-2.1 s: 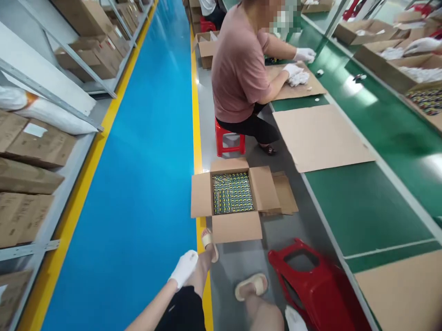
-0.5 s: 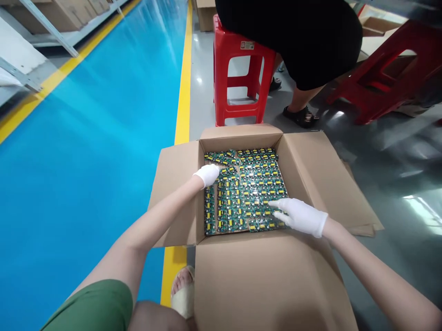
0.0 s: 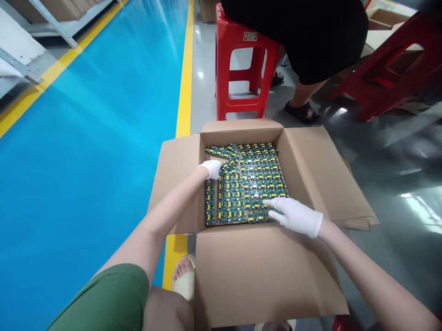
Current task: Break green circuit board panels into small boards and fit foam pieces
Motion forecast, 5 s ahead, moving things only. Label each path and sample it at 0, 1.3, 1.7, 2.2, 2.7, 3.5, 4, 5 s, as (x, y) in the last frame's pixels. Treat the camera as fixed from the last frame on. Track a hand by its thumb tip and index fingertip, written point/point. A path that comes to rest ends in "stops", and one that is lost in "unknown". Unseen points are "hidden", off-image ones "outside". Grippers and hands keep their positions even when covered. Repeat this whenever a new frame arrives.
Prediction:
green circuit board strip: (229, 167) (229, 161) (290, 181) (327, 221) (326, 216) (319, 213) (316, 213) (317, 219)
green circuit board strip: hidden hidden (291, 192) (338, 242) (334, 239) (325, 234) (322, 233) (322, 239)
left hand: (216, 179)/(219, 169) (218, 171)/(221, 165) (258, 186)/(273, 169) (266, 223)/(280, 176) (265, 204)/(279, 183) (258, 198)/(278, 182) (259, 198)/(278, 182) (250, 196)/(276, 180)
right hand: (270, 212)/(263, 203) (270, 208)/(262, 200) (282, 196)/(275, 181) (342, 268)/(349, 217) (354, 271)/(336, 211) (323, 259)/(333, 208) (321, 256)/(334, 210) (362, 301)/(335, 219)

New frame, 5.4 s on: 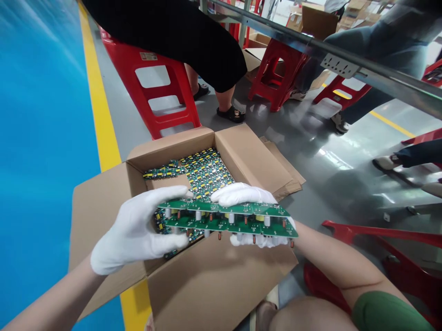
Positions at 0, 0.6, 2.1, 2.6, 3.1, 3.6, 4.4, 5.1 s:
green circuit board strip: (224, 209) (224, 219) (196, 198) (210, 232) (206, 221) (204, 206) (205, 199) (191, 197)
green circuit board strip: (231, 227) (231, 235) (222, 214) (213, 201) (220, 193) (220, 206) (231, 182) (226, 175)
left hand: (184, 222)/(189, 185) (195, 208)/(204, 201) (206, 198)/(200, 202) (213, 221)/(210, 220) (214, 211)/(206, 217) (205, 209)/(204, 215) (209, 202)/(194, 215) (192, 182)/(191, 196)
right hand: (250, 259)/(221, 206) (234, 215)/(220, 175) (215, 206)/(219, 208) (210, 212)/(201, 192) (213, 198)/(211, 189) (215, 205)/(208, 202) (211, 188)/(211, 173) (214, 178)/(218, 169)

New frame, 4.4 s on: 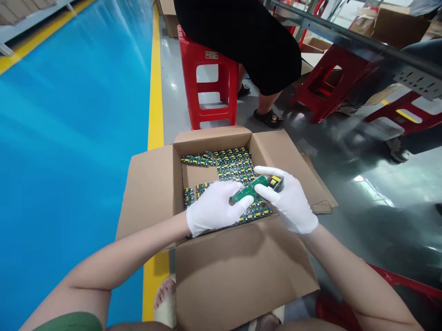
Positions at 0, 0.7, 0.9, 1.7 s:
green circuit board strip: (247, 193) (234, 188) (230, 182) (236, 197)
green circuit board strip: (275, 184) (272, 176) (263, 185) (252, 210)
left hand: (250, 197)/(235, 205) (238, 175)/(232, 187) (228, 161)/(231, 178) (231, 157)/(236, 160)
right hand: (255, 185)/(255, 171) (260, 176)/(264, 168) (256, 184)/(255, 175) (248, 202)/(245, 191)

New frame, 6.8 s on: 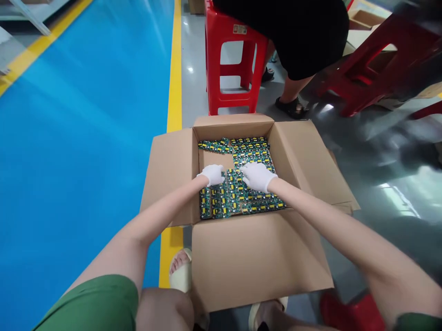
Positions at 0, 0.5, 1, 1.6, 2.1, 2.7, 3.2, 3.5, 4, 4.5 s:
green circuit board strip: (218, 197) (217, 194) (219, 192) (215, 190) (217, 193) (225, 180) (285, 216) (284, 222) (279, 221) (276, 222)
green circuit board strip: (229, 195) (229, 195) (230, 193) (226, 189) (221, 195) (234, 183) (288, 222) (299, 232) (291, 230) (290, 229)
left hand: (224, 179)/(222, 173) (221, 178)/(219, 172) (223, 177)/(220, 169) (220, 170)/(219, 162) (223, 169)/(222, 169) (234, 144)/(233, 148) (303, 219)/(299, 189) (306, 223)/(301, 193) (305, 228)/(300, 194) (304, 219)/(292, 195)
right hand: (243, 178)/(242, 174) (224, 175)/(222, 175) (226, 183)/(223, 180) (225, 180)/(224, 173) (218, 189)/(219, 181) (227, 191)/(230, 185) (276, 237)/(273, 205) (299, 239)/(277, 208) (294, 239)/(272, 205) (293, 234)/(269, 206)

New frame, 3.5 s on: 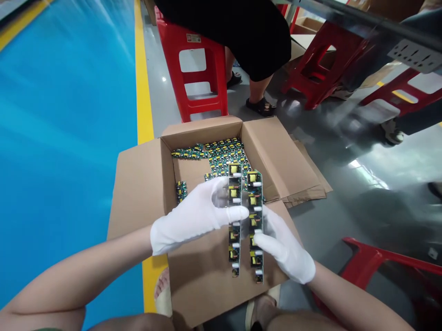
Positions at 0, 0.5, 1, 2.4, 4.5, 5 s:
green circuit board strip: (235, 220) (229, 220) (228, 222) (223, 212) hidden (229, 220)
green circuit board strip: (256, 226) (247, 226) (246, 225) (243, 218) (237, 220) (237, 221)
left hand: (254, 217)/(253, 188) (251, 222)/(252, 189) (251, 213)/(247, 191) (223, 170)/(235, 170) unknown
right hand: (253, 233)/(238, 207) (247, 234)/(231, 204) (245, 231)/(229, 206) (239, 211)/(240, 208) (234, 219)/(227, 202) (225, 237)/(228, 208)

